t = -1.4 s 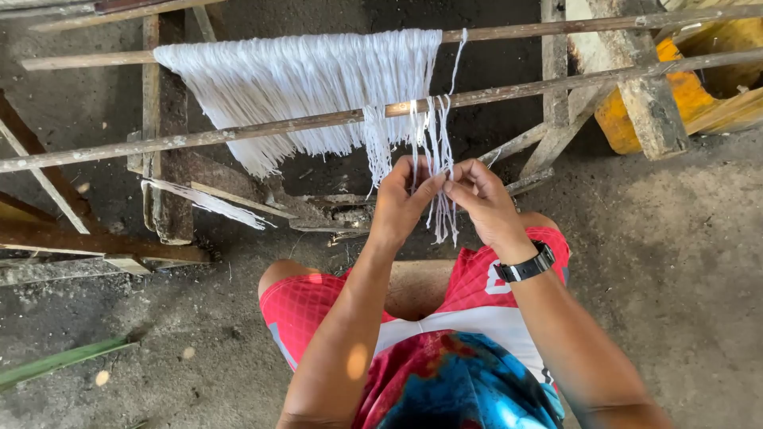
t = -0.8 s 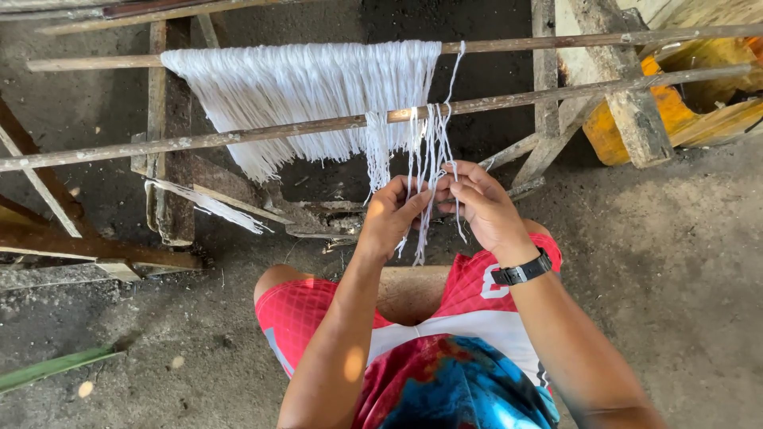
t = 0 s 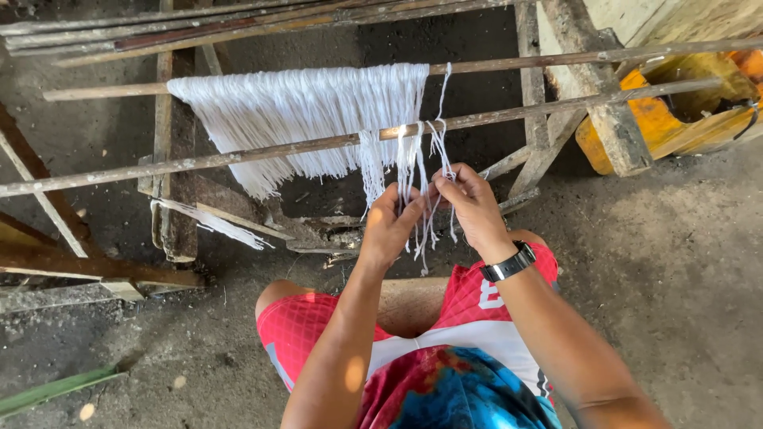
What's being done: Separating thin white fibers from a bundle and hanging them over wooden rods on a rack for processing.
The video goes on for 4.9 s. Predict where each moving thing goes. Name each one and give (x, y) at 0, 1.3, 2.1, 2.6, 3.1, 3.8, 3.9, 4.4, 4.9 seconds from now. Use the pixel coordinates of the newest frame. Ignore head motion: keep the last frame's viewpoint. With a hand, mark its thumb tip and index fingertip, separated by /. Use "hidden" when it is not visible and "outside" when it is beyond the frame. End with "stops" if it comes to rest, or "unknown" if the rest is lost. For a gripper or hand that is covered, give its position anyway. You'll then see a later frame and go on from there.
small thick bundle of white fibers: (372, 167) (372, 167) (372, 167) (372, 167) (372, 167) (372, 167) (372, 167) (372, 177) (356, 167)
loose bunch of white fiber strands: (424, 185) (426, 180) (433, 187) (447, 182) (497, 166) (471, 135) (471, 135) (471, 135) (414, 169)
left hand: (420, 201)/(420, 203) (402, 195)/(406, 200) (395, 195)/(399, 192) (397, 194)/(402, 189) (403, 191)/(407, 180) (393, 199)/(401, 195) (406, 208)/(412, 207) (372, 160)/(369, 157) (347, 162)/(343, 161)
right hand: (435, 179)/(433, 180) (430, 173)/(428, 173) (438, 202)/(431, 171) (453, 193)/(435, 183) (500, 179)/(490, 167) (417, 174)/(425, 135) (390, 173)/(408, 124) (381, 157)/(382, 152) (406, 145)/(407, 153)

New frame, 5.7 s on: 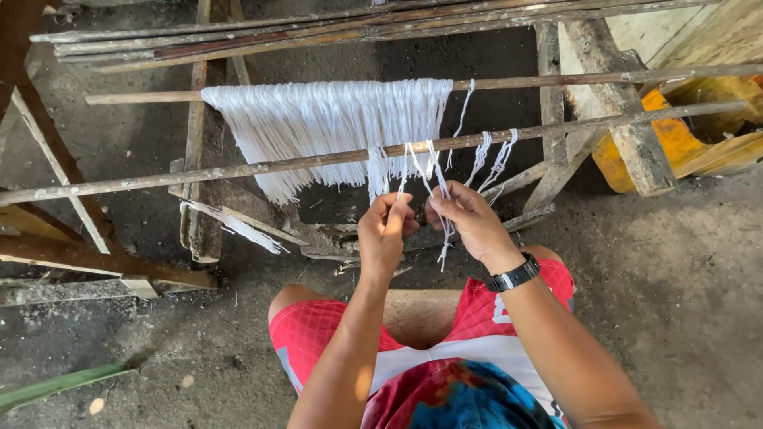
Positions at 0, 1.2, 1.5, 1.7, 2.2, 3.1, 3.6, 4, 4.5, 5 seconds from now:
small thick bundle of white fibers: (378, 174) (383, 192) (385, 200) (380, 204) (374, 205) (381, 207) (383, 206) stops
loose bunch of white fiber strands: (434, 187) (422, 178) (423, 181) (424, 180) (436, 189) (445, 189) (440, 197) stops
left hand: (399, 198)/(408, 201) (381, 187)/(377, 190) (386, 194)/(384, 201) (381, 188)/(383, 193) (383, 188)/(384, 187) (390, 191)/(391, 188) (392, 193)/(393, 191) (409, 193)/(406, 197) stops
right hand: (430, 201)/(432, 201) (390, 188)/(392, 184) (392, 196)/(398, 191) (396, 194)/(403, 192) (434, 161)/(428, 162) (443, 178)/(428, 171) (441, 194)/(433, 182) (444, 196)/(443, 193) (450, 194)/(438, 198) (448, 204)/(448, 198)

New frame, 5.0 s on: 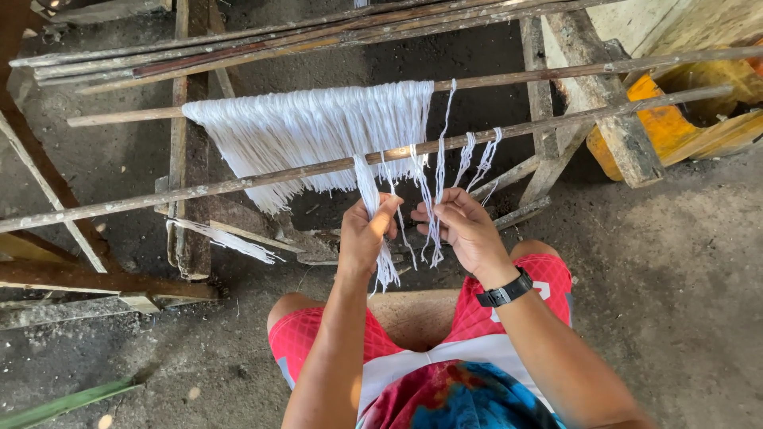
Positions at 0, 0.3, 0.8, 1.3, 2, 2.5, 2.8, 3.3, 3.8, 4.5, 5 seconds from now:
small thick bundle of white fibers: (374, 211) (375, 211) (378, 211) (367, 211) (342, 184) (347, 200) stops
loose bunch of white fiber strands: (430, 203) (431, 202) (425, 202) (455, 194) (458, 188) (453, 194) (458, 194) (464, 192) (463, 191) (454, 188) (438, 208)
left hand: (397, 198)/(398, 202) (399, 200)/(398, 205) (407, 205)/(406, 207) (381, 198)/(386, 199) (319, 156)/(325, 150) (439, 210)/(443, 210) (456, 218)/(453, 207) (430, 208)/(433, 210) (464, 212)/(459, 208) (451, 222)/(449, 228) (422, 288)/(420, 293)
right hand: (436, 207)/(436, 201) (431, 208)/(433, 198) (406, 230)/(404, 212) (446, 200)/(445, 200) (464, 196)/(458, 190) (451, 213)/(454, 208) (450, 222)/(453, 210) (468, 211)/(465, 203) (462, 210)/(465, 205) (459, 197)/(445, 192) (439, 223)/(432, 209)

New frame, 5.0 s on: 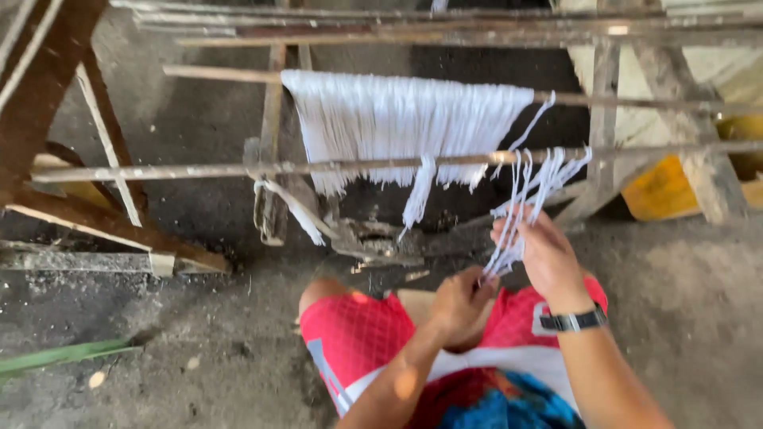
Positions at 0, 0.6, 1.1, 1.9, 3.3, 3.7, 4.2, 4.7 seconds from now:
small thick bundle of white fibers: (418, 193) (422, 178) (405, 134) (428, 152) (417, 196) stops
loose bunch of white fiber strands: (521, 209) (528, 200) (534, 188) (537, 157) (545, 208) (550, 203) (539, 212) (539, 205)
left hand: (492, 284)/(486, 289) (436, 176)/(421, 183) (423, 141)/(403, 163) (447, 157)/(422, 160) (464, 232)/(462, 228) (562, 208)/(551, 203) (536, 213)/(535, 209) (531, 212)/(531, 211)
right hand: (520, 223)/(512, 208) (517, 221)/(508, 206) (533, 199)/(519, 191) (533, 166)/(529, 148) (565, 199)/(547, 190) (552, 212)/(550, 205) (553, 227)/(548, 217) (540, 218)/(539, 209)

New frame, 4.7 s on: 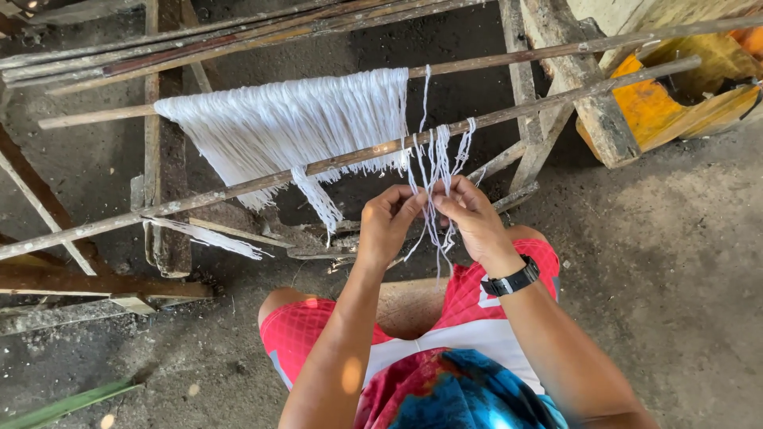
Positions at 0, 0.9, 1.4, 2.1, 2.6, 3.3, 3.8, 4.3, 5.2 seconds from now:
small thick bundle of white fibers: (317, 199) (317, 199) (317, 199) (317, 199) (317, 199) (317, 199) (340, 202) (349, 199) (333, 205)
loose bunch of white fiber strands: (436, 185) (440, 182) (445, 185) (423, 160) (475, 134) (469, 154) (470, 148) stops
thin bunch of white fiber strands: hidden hidden hidden hidden hidden hidden hidden (368, 186) (384, 185)
left hand: (422, 196)/(424, 195) (421, 200)/(417, 189) (423, 205)/(421, 202) (414, 189)/(395, 171) (500, 145)/(477, 136) (248, 196)/(230, 177) (304, 200)/(288, 184) (338, 180)/(342, 179) (327, 186)/(331, 184)
right hand: (434, 200)/(435, 189) (440, 206)/(436, 194) (443, 211)/(441, 205) (460, 188)/(460, 175) (496, 97)/(489, 115) (469, 177)/(473, 157) (323, 181)/(326, 171) (371, 150)/(365, 161) (376, 176)/(377, 162)

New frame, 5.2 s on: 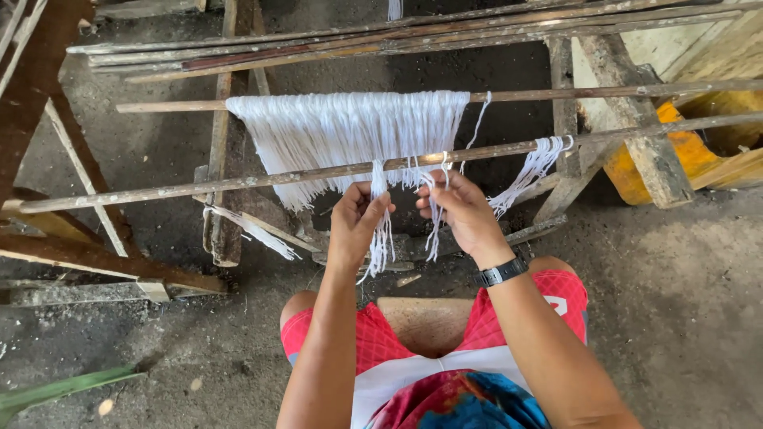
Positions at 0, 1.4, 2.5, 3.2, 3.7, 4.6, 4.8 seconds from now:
thin bunch of white fiber strands: (435, 200) (415, 196) (416, 214) (438, 195) (450, 207) (436, 214) (437, 212)
right hand: (430, 191)/(431, 178) (391, 209)/(391, 199) (398, 199)/(398, 196) (437, 166)/(439, 172) (448, 199)/(435, 187) (444, 208)/(429, 191) (444, 207)/(429, 191)

